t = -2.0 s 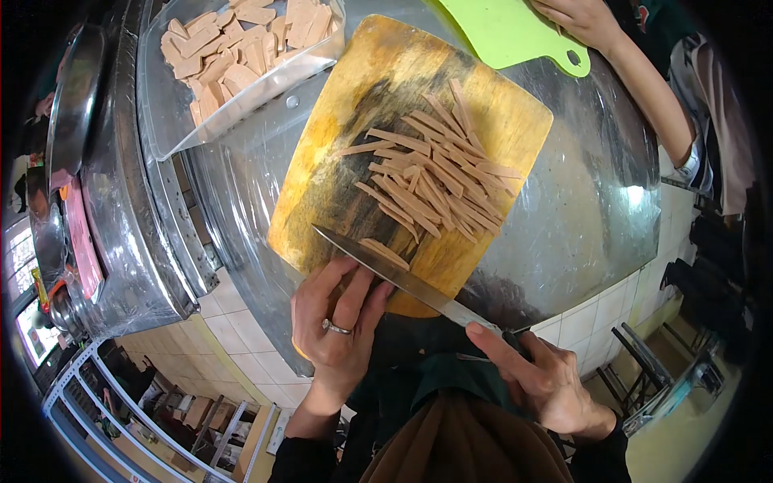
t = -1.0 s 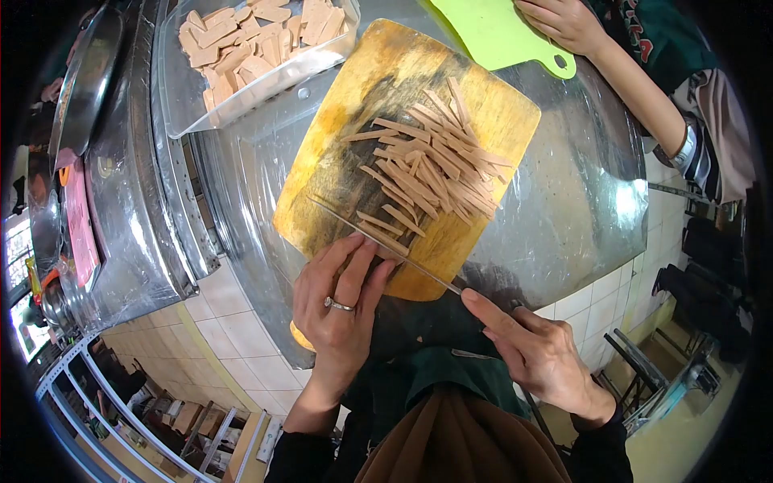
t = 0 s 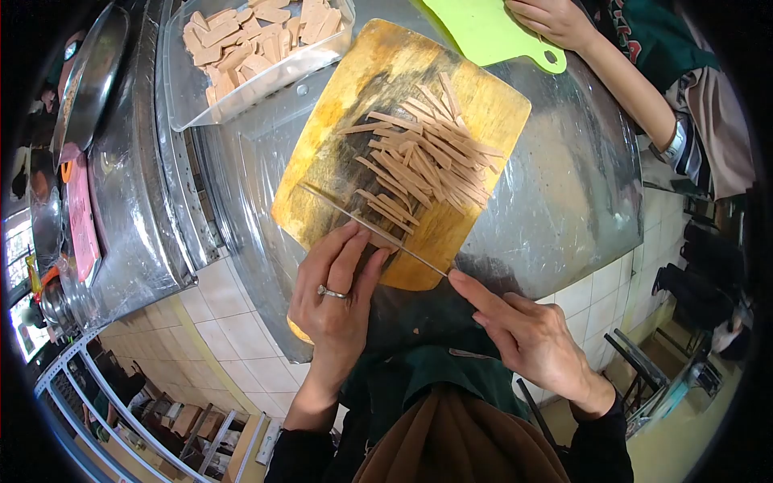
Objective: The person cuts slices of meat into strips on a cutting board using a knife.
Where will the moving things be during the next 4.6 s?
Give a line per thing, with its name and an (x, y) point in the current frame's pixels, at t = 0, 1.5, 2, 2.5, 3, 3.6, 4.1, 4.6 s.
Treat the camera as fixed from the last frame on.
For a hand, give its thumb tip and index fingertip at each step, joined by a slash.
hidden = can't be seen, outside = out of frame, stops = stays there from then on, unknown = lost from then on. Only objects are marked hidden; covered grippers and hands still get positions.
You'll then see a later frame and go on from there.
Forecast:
large kitchen knife with black handle: (405, 249) (378, 230) (400, 212) (402, 251) (399, 249) (380, 231) (415, 200) (426, 255)
flat pink meat slice: (379, 238) (377, 240) (375, 237) (376, 243) (375, 243) (375, 239) (378, 231) (361, 230)
left hand: (376, 252)/(361, 232) (378, 250)/(363, 233) (378, 250)/(359, 234) (378, 251)/(360, 235) (376, 251)/(358, 232) (377, 249)/(360, 230) (381, 238)/(363, 224) (356, 240)/(344, 223)
right hand: (482, 320)/(457, 271) (452, 293)/(422, 246) (472, 282)/(447, 229) (475, 319)/(456, 277) (475, 317)/(450, 274) (457, 292)/(425, 242) (478, 264)/(457, 207) (488, 311)/(469, 265)

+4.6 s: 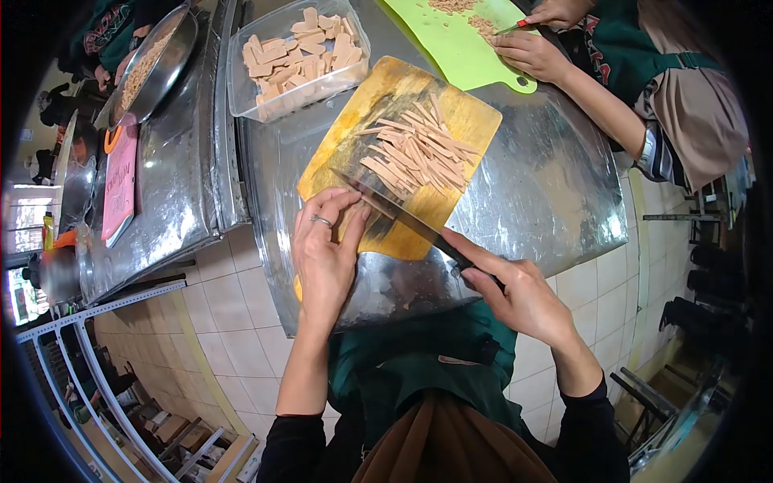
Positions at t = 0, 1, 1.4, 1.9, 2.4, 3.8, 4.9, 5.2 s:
large kitchen knife with black handle: (413, 223) (429, 213) (425, 217) (420, 216) (404, 236) (428, 187) (516, 184) (511, 193)
flat pink meat slice: (364, 199) (384, 197) (385, 198) (385, 198) (384, 198) hidden hidden hidden
left hand: (359, 211)/(352, 197) (370, 200)/(360, 190) (375, 205)/(363, 196) (373, 205)/(361, 195) (316, 205)/(316, 194) (251, 92)/(253, 88) (387, 133)/(377, 127) (400, 151)/(392, 136)
right hand: (468, 278)/(448, 231) (481, 276)/(463, 234) (478, 279)/(461, 233) (486, 277)/(467, 237) (478, 295)/(452, 248) (485, 244)/(465, 198) (554, 267)/(550, 221) (548, 274)/(543, 228)

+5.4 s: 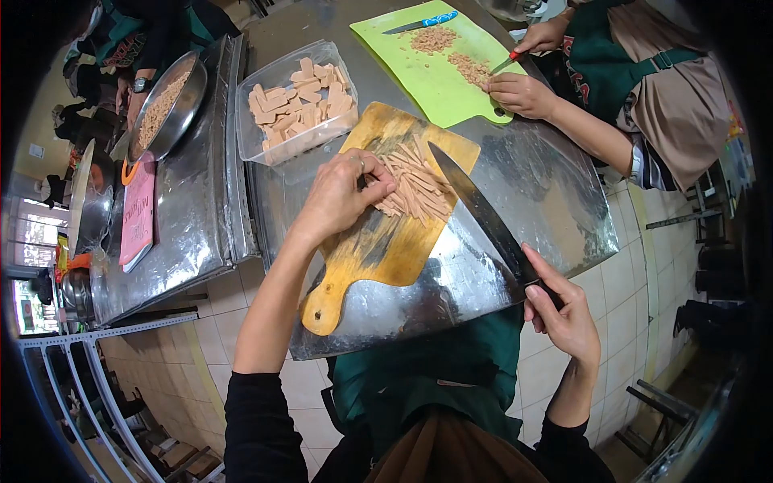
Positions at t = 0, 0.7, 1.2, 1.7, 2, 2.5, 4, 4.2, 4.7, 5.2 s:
large kitchen knife with black handle: (488, 219) (461, 234) (430, 248) (406, 243) (403, 243) (403, 244) (469, 218) (470, 228) (425, 271) (408, 211)
thick pink meat strip: (389, 182) (372, 228) (370, 228) (371, 228) (372, 230) (373, 232) hidden hidden hidden hidden
thin pink meat strip: hidden hidden hidden hidden hidden hidden (384, 195) (387, 199) (380, 193) (346, 227)
left hand: (389, 185)/(382, 178) (346, 222)/(341, 217) (349, 253)/(352, 233) (353, 262)/(358, 230) (352, 266)/(360, 231) (351, 267)/(360, 234) (376, 196)/(368, 187) (372, 202)/(367, 191) (366, 198)/(364, 191) (331, 234)/(330, 219)
right hand: (528, 289)/(521, 248) (507, 301)/(498, 261) (486, 303)/(468, 265) (475, 285)/(450, 252) (472, 280)/(450, 250) (478, 281)/(439, 243) (519, 287)/(509, 251) (517, 296)/(507, 260) (483, 319)/(463, 284) (457, 259)/(438, 217)

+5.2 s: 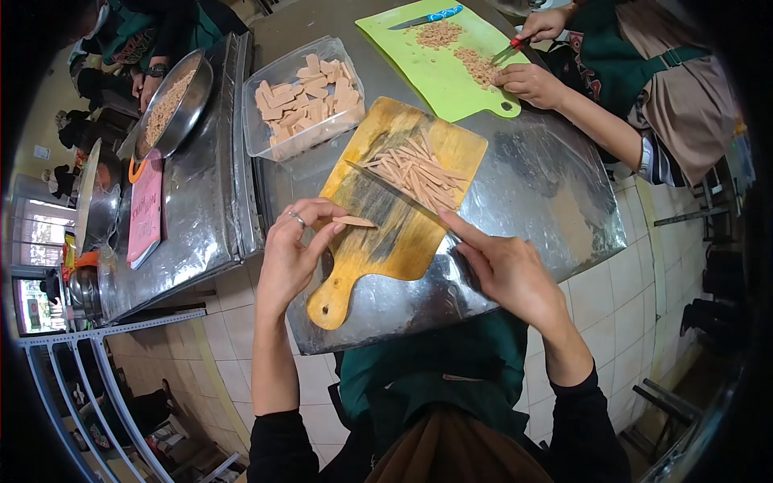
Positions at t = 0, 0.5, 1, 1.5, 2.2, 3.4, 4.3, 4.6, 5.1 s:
large kitchen knife with black handle: (417, 205) (475, 165) (484, 169) (477, 158) (489, 182) (422, 262) (386, 251) (388, 239) (402, 264)
thin pink meat strip: (354, 221) (389, 178) hidden hidden hidden hidden hidden hidden hidden
flat pink meat slice: hidden hidden hidden (288, 96) (267, 83) (376, 248) (376, 247) (379, 245) (376, 251)
left hand: (339, 228)/(338, 213) (378, 181)/(379, 170) (273, 111)/(275, 98) (291, 101)/(283, 87) (271, 68)/(263, 70) (382, 258)/(377, 239) (381, 267)/(378, 244) stops
right hand: (466, 253)/(446, 211) (511, 218)/(499, 177) (518, 225)/(513, 179) (517, 222)/(512, 181) (525, 244)/(519, 203) (479, 318)/(458, 277) (453, 311)/(417, 252) (453, 300)/(424, 240) (469, 326)/(435, 264)

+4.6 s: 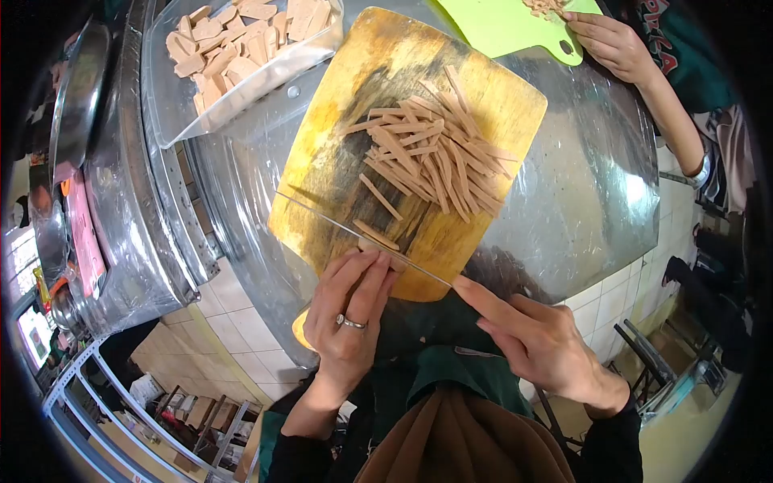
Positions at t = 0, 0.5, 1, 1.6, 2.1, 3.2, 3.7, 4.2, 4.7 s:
large kitchen knife with black handle: (396, 254) (415, 280) (380, 240) (401, 270) (371, 235) (414, 268) (410, 266) (407, 266) (374, 248)
right hand: (485, 333)/(459, 275) (500, 360)/(470, 304) (460, 310)/(433, 251) (487, 347)/(459, 295) (461, 306)/(429, 249) (496, 336)/(475, 290) (503, 340)/(475, 292) (501, 338)/(471, 290) (474, 316)/(425, 265)

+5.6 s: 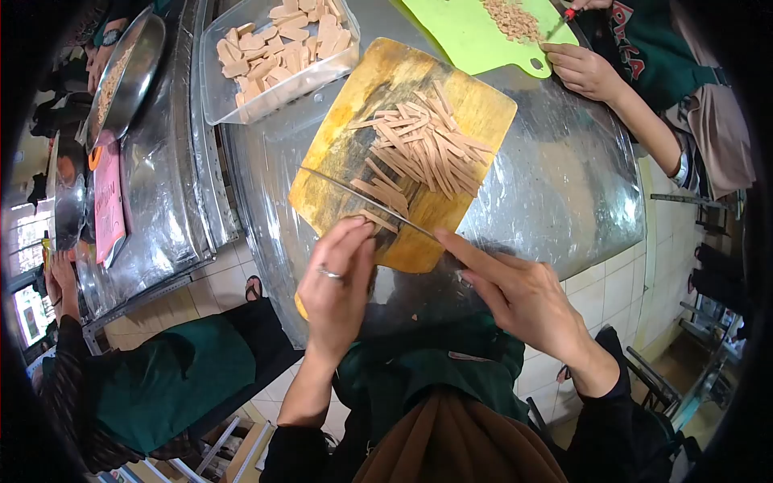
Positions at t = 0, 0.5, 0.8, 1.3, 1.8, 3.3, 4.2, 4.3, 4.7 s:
large kitchen knife with black handle: (399, 217) (403, 262) (404, 260) (427, 220) (420, 250) (389, 238) (462, 244) (462, 253) (479, 245)
flat pink meat slice: (378, 221) (389, 247) (389, 247) hidden hidden hidden hidden hidden hidden
thick pink meat strip: (371, 191) (378, 192) (374, 188) (386, 238) stops
left hand: (370, 243)/(366, 227) (356, 188)/(354, 166) (349, 188)/(336, 182) (373, 236)/(366, 229) (370, 267)/(374, 244) (375, 266)/(377, 239) (376, 196)/(380, 179) (376, 203)/(380, 187) (374, 191)/(372, 180)
right hand: (472, 281)/(444, 231) (482, 311)/(442, 275) (476, 309)/(446, 274) (498, 284)/(472, 243) (495, 307)/(469, 266) (482, 285)/(434, 242) (535, 307)/(520, 271) (537, 313)/(522, 279) (544, 307)/(529, 273)

